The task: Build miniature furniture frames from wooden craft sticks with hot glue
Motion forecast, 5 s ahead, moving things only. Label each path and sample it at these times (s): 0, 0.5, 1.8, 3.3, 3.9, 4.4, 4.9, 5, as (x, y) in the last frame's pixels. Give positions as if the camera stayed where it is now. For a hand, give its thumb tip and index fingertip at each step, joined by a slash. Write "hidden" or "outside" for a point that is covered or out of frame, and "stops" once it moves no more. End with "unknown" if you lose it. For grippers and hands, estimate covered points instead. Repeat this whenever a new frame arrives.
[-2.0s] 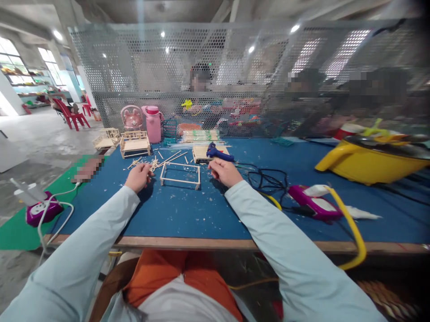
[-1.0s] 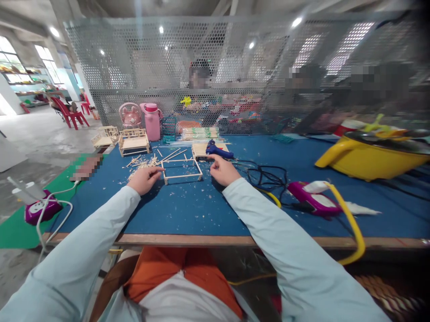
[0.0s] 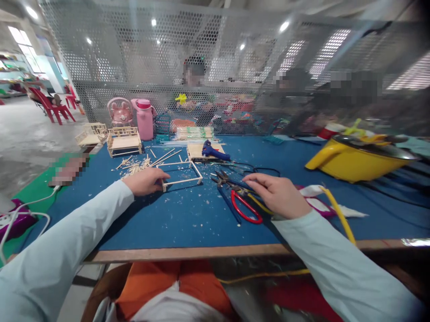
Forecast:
rectangular wooden stick frame: (180, 174) (177, 176) (178, 176) (177, 156) (179, 156) (177, 156) (176, 166) (179, 168)
blue-handled cutting pliers: (232, 182) (230, 189) (253, 235) (212, 193) (209, 197) stops
scissors with red and yellow handles: (241, 194) (241, 194) (241, 194) (241, 194) (241, 192) (244, 194) (255, 201) (231, 203)
left hand: (162, 188)/(171, 181) (166, 192)/(171, 189) (214, 229)/(218, 239) (179, 159)/(178, 169) (176, 166)/(175, 173) (178, 171)/(177, 178) (181, 165)/(181, 176) (186, 165)/(185, 179)
right hand: (248, 182)/(244, 184) (228, 199)/(237, 204) (223, 258)/(212, 216) (208, 201)/(212, 184) (248, 204)/(239, 193) (256, 204)/(242, 188) (245, 208)/(239, 189) (216, 213)/(217, 192)

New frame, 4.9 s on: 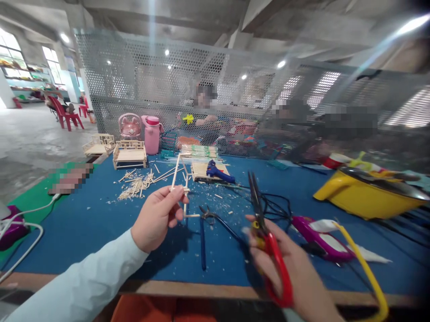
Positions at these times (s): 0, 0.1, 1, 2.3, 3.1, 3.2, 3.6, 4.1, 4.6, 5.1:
rectangular wooden stick frame: (181, 186) (184, 189) (187, 186) (187, 180) (174, 194) (174, 194) (178, 196) (177, 188) (184, 193) (183, 195)
scissors with red and yellow handles: (262, 233) (238, 233) (218, 239) (234, 237) (235, 228) (241, 227) (269, 228) (248, 241) (213, 236) (211, 245)
left hand: (186, 187)/(185, 197) (192, 187)/(189, 201) (208, 202)/(205, 215) (196, 202)/(201, 207) (163, 206)/(161, 209) (165, 209)/(161, 214) (180, 189)/(182, 185) (187, 170)/(184, 162) (187, 189)/(182, 187) (191, 202)/(188, 200)
right hand: (251, 239)/(245, 216) (220, 242)/(221, 217) (212, 256)/(199, 217) (211, 231)/(213, 222) (236, 233)/(229, 220) (243, 231)/(237, 218) (254, 224)/(263, 212) (223, 236)/(227, 224) (201, 239)/(193, 226) (203, 256)/(190, 239)

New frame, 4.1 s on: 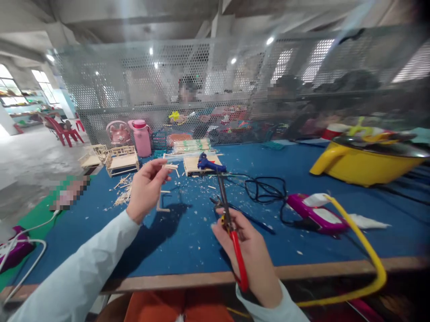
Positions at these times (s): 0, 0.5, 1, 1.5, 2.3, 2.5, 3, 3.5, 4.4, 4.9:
rectangular wooden stick frame: (163, 186) (161, 190) (160, 193) (156, 192) (157, 195) (155, 193) (154, 194) (153, 197) (163, 199) (162, 202)
scissors with red and yellow handles: (230, 225) (196, 225) (190, 232) (191, 235) (189, 237) (190, 240) (189, 234) (192, 236) (199, 230) (208, 233)
left hand: (170, 167)/(168, 160) (166, 186)/(163, 185) (171, 197)/(169, 196) (172, 202)/(171, 203) (166, 202)/(166, 198) (169, 205)/(168, 203) (171, 207)/(169, 205) (169, 205)/(168, 206) (171, 209)/(169, 208) (169, 209)/(167, 198)
right hand: (211, 225)/(217, 213) (185, 230)/(182, 219) (181, 245)/(177, 232) (181, 247)/(177, 233) (181, 256)/(176, 236) (185, 262)/(176, 237) (182, 240)/(176, 235) (176, 240)/(178, 238) (182, 232)/(186, 223) (188, 236)/(191, 223)

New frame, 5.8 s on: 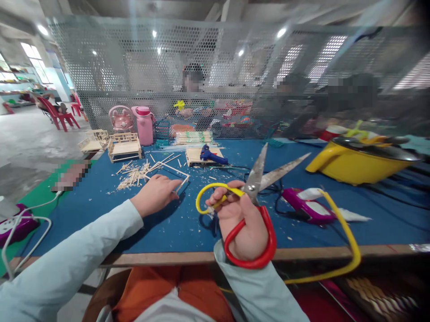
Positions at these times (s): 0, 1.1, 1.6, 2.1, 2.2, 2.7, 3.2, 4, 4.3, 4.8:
scissors with red and yellow handles: (247, 199) (216, 223) (237, 214) (236, 212) (237, 211) (241, 215) (237, 213) (237, 213) (243, 213) (248, 204)
left hand: (178, 194)/(181, 184) (179, 212)/(184, 203) unknown
right hand: (245, 192)/(233, 187) (204, 224)/(201, 208) (227, 217)/(217, 208) (227, 211)/(219, 203) (228, 211)/(219, 203) (228, 216)/(219, 208) (229, 213)/(221, 206) (230, 214)/(221, 206) (237, 213)/(227, 205) (234, 204)/(239, 196)

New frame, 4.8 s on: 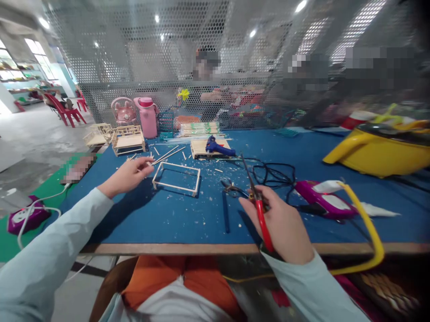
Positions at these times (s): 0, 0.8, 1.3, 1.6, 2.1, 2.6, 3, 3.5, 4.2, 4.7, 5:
rectangular wooden stick frame: (177, 178) (169, 171) (170, 170) (170, 170) (172, 171) (180, 174) (179, 176) (186, 169) (155, 150) (155, 174) (154, 179)
scissors with red and yellow handles: (256, 197) (243, 185) stops
left hand: (156, 170)/(158, 161) (151, 175)/(150, 167) (167, 167)/(162, 159) (136, 149)/(139, 144) (147, 165)/(152, 161) (160, 164)/(162, 165) (162, 169)/(161, 170) (166, 166)/(168, 169) (161, 172)/(160, 171) (172, 191)/(172, 192) (171, 194)/(174, 196)
right hand: (240, 197)/(246, 189) (237, 186)/(235, 174) (173, 166)/(178, 155) (181, 158)/(183, 148) (190, 168)/(184, 169) (196, 165)/(200, 173) (194, 167)/(198, 174) (201, 159)/(208, 162) (250, 187)/(250, 183) (254, 187)/(247, 179) (261, 186)/(251, 177)

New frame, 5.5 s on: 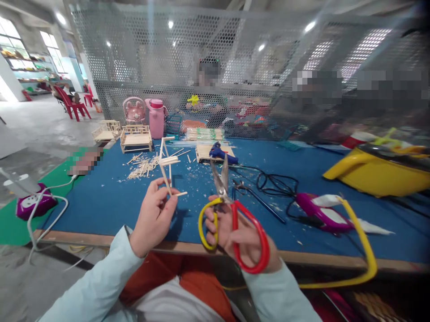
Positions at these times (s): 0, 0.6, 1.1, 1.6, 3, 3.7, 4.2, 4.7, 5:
rectangular wooden stick frame: (167, 168) (173, 161) (175, 163) (178, 160) (185, 184) (184, 186) (184, 181) (174, 160) (165, 140)
scissors with red and yellow handles: (225, 201) (205, 212) (202, 209) (201, 209) (239, 204) (241, 204) (241, 204) (243, 204) (232, 204)
left hand: (176, 195)/(181, 196) (182, 183)/(186, 188) (184, 187)/(192, 190) (189, 185)/(192, 191) (158, 198)/(172, 190) (180, 167)/(180, 159) (170, 166)/(184, 168) unknown
right hand: (230, 232)/(212, 198) (214, 235)/(190, 206) (185, 224)/(190, 203) (189, 215)/(188, 221) (222, 201)/(222, 217) (226, 201)/(221, 215) (227, 203)/(223, 218) (227, 203)/(221, 218) (217, 203)/(212, 218)

